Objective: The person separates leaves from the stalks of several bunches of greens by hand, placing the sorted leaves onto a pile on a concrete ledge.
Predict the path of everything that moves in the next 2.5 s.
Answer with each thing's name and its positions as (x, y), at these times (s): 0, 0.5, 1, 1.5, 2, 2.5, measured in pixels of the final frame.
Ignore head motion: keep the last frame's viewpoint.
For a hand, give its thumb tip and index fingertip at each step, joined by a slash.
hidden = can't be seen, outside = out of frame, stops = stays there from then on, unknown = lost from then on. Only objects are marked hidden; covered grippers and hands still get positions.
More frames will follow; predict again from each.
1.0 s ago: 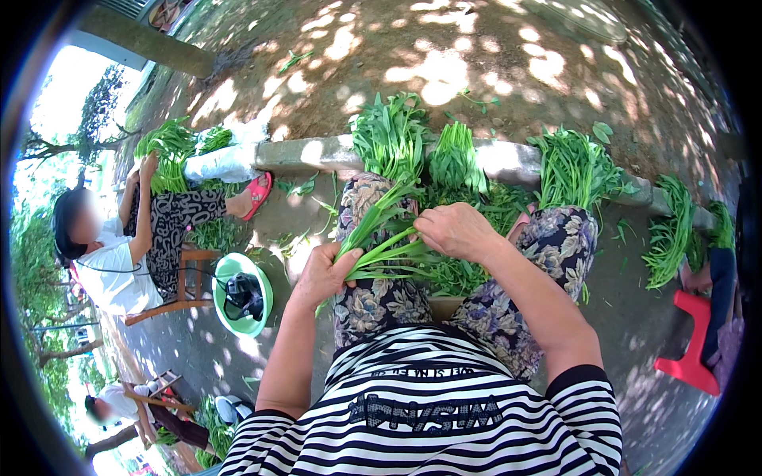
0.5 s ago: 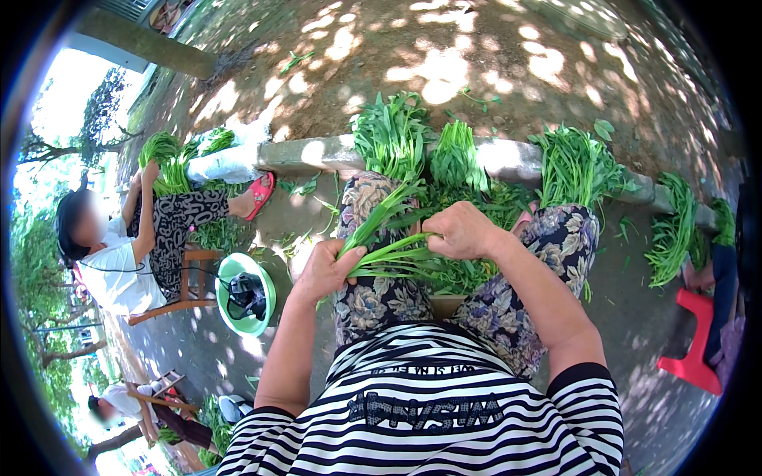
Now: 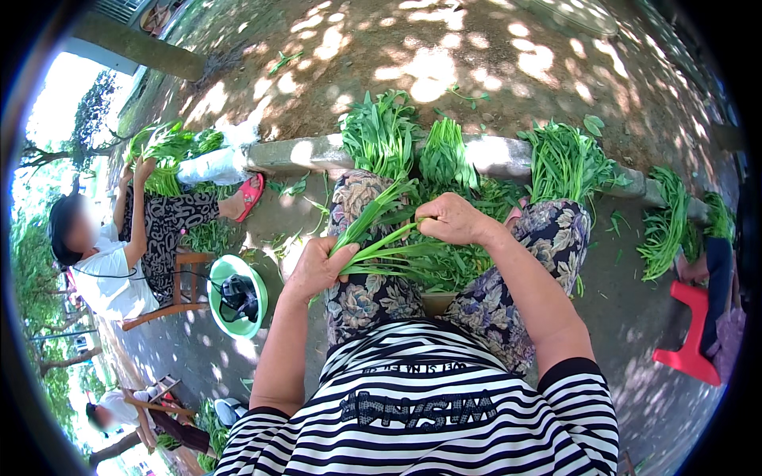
bunch of long-stemmed leafy greens: (368, 239) (367, 238) (360, 238) (349, 228) (352, 226) (355, 225)
small leafy green sprig: hidden hidden (459, 193) (515, 186) (476, 204) (433, 206)
right hand: (424, 227)/(429, 232) (424, 217)/(427, 224) (460, 165)/(456, 171) (531, 136)/(522, 132) (461, 165)/(457, 168) (424, 212)/(415, 198)

